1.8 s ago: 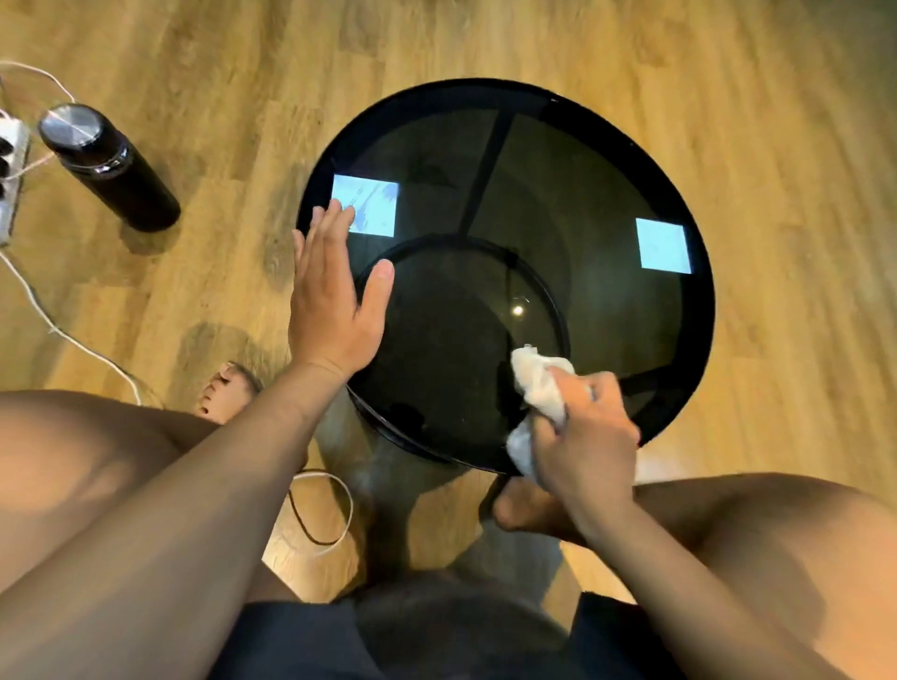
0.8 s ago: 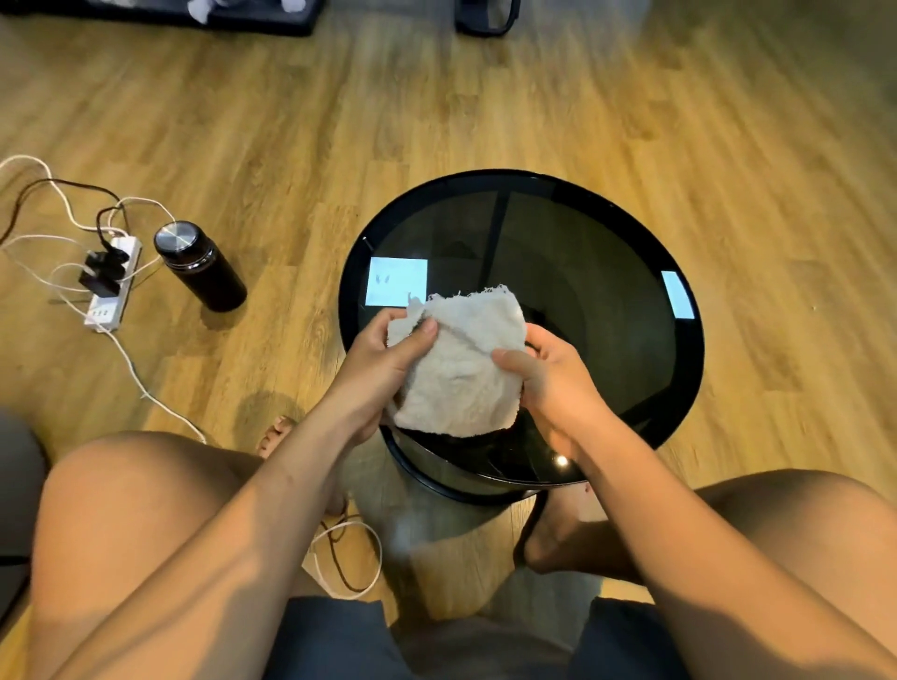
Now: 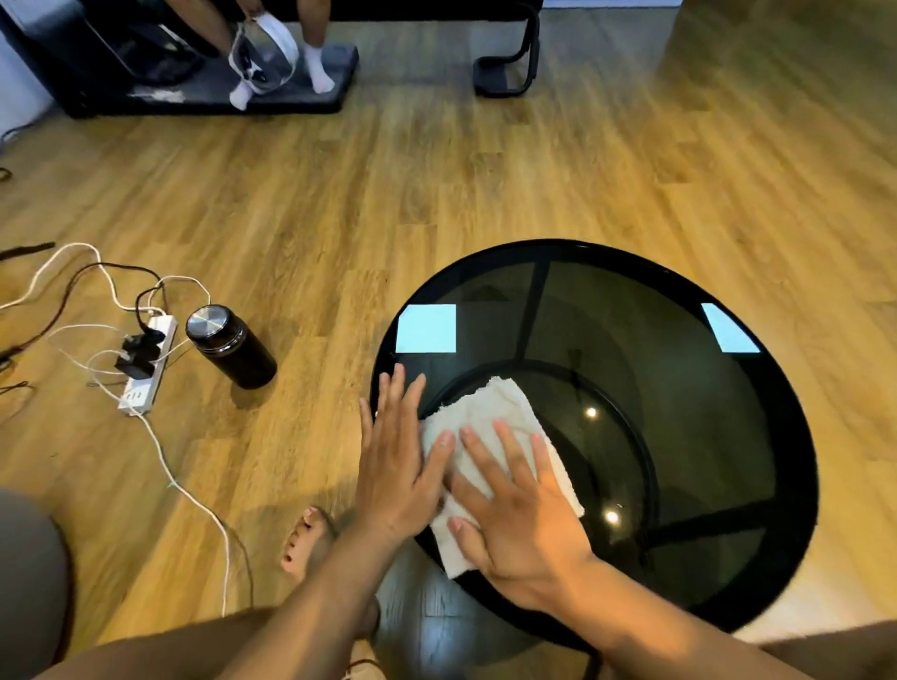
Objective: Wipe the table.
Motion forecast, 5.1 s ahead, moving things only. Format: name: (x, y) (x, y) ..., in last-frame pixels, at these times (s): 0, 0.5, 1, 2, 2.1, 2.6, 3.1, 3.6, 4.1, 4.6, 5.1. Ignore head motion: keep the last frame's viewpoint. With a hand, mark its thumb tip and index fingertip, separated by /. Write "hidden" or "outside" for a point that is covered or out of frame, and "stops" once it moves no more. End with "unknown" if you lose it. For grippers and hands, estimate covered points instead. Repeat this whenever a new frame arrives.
white cleaning cloth: (493, 463) (440, 296) (522, 510) (502, 279) (508, 306) (622, 511) (561, 256) (572, 403) (567, 431) (602, 256) (737, 465)
left hand: (445, 426)/(421, 373) (444, 424)/(414, 372) (454, 427)/(430, 374) (467, 434)/(443, 381) (468, 435)/(443, 380) (507, 462)/(489, 399) (498, 452)/(484, 391) (494, 443)/(476, 387) (496, 449)/(479, 392) (486, 447)/(473, 387) (483, 437)/(464, 380)
right hand: (458, 519)/(449, 463) (407, 325)/(414, 288) (528, 585)/(507, 534) (482, 306)/(482, 279) (491, 346)/(488, 317) (599, 567)/(590, 506) (539, 271)/(540, 249) (559, 438)/(555, 408) (556, 447)/(555, 421) (591, 267)/(599, 265) (716, 498)/(736, 479)

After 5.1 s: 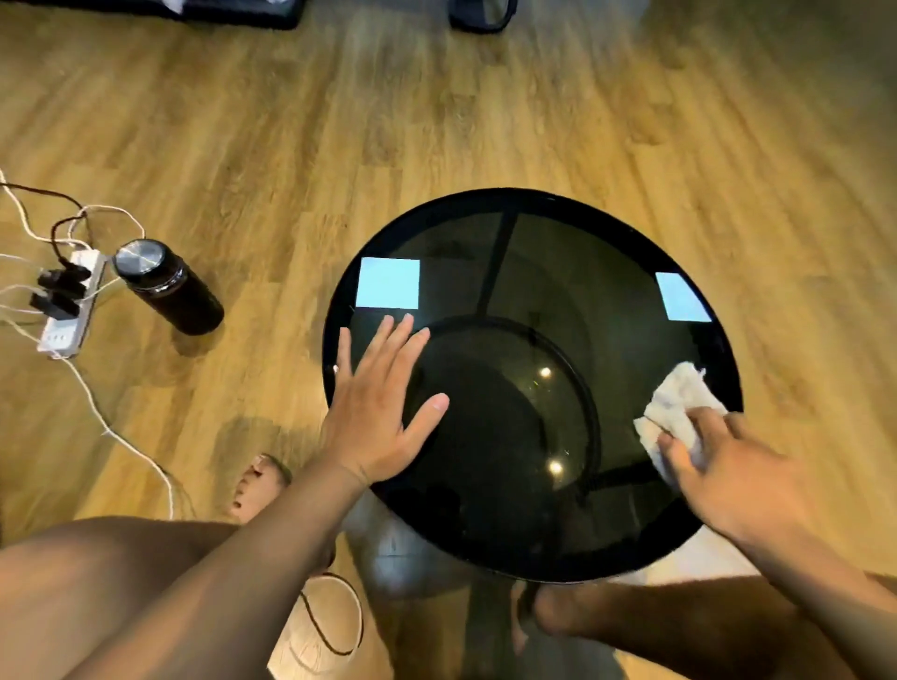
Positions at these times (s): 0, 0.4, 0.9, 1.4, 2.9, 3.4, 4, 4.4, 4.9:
white cleaning cloth: (678, 416) (403, 474) (398, 508) (288, 376) (381, 235) (392, 239) (549, 189) (417, 210) (604, 220)
left hand: (440, 387)/(423, 329) (388, 365)/(374, 317) (285, 332)/(313, 321) (256, 400)/(269, 392) (333, 378)/(328, 366) (331, 313)/(339, 311) (389, 240)/(386, 242) (392, 235)/(386, 245) (557, 191)/(544, 205)
right hand: (657, 447)/(675, 430) (383, 495)/(399, 453) (398, 553)/(388, 512) (289, 395)/(292, 366) (347, 239)/(386, 236) (360, 236)/(398, 240) (504, 189)/(530, 203) (400, 191)/(433, 214) (574, 188)/(591, 222)

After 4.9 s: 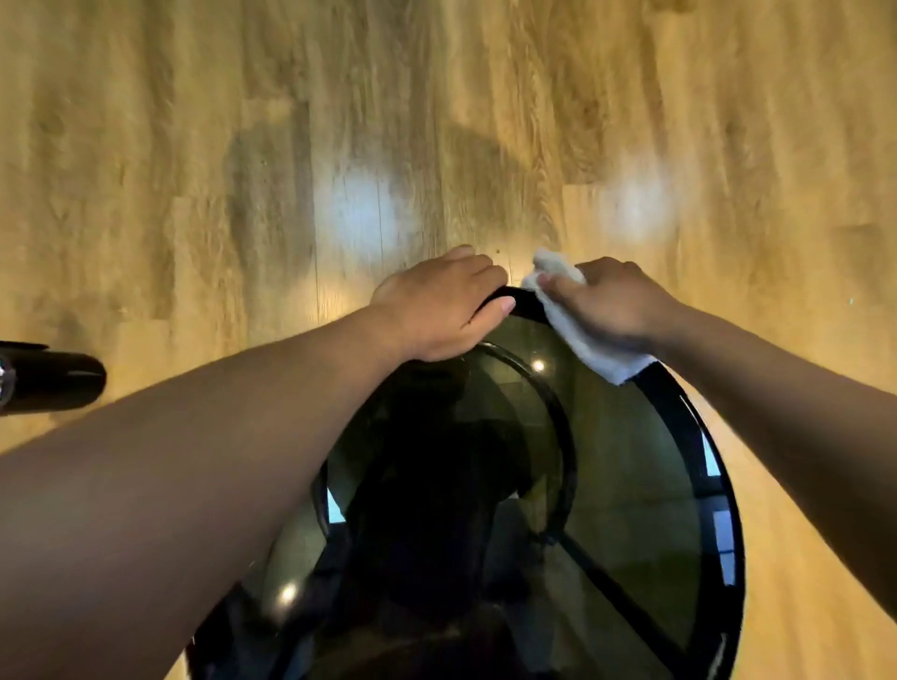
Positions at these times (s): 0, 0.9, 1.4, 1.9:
white cleaning cloth: (582, 322) (589, 320) (618, 347) (721, 504)
left hand: (508, 300)/(494, 289) (498, 289)/(487, 271) (504, 285)/(493, 268) (440, 19)/(465, 55)
right hand: (538, 272)/(563, 309) (577, 285)/(584, 322) (601, 297)/(595, 334) (727, 447)/(718, 459)

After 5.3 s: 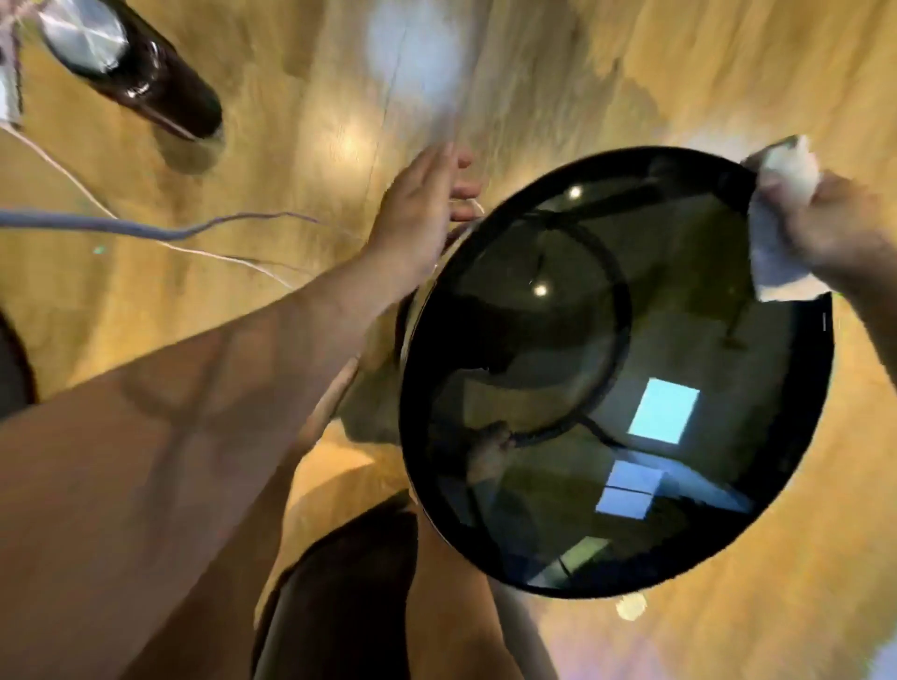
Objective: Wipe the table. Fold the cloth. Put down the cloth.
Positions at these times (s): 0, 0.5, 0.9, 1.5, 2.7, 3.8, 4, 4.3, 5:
white cleaning cloth: (782, 224) (413, 340) (450, 267) (615, 606) hidden hidden hidden hidden outside
left hand: (440, 152)/(472, 174) (351, 249)/(391, 272) (356, 247)/(397, 271) (610, 288)/(597, 311) unknown
right hand: (732, 157)/(752, 179) (354, 439)/(392, 395) (377, 349)/(418, 308) (574, 674)/(590, 661) unknown

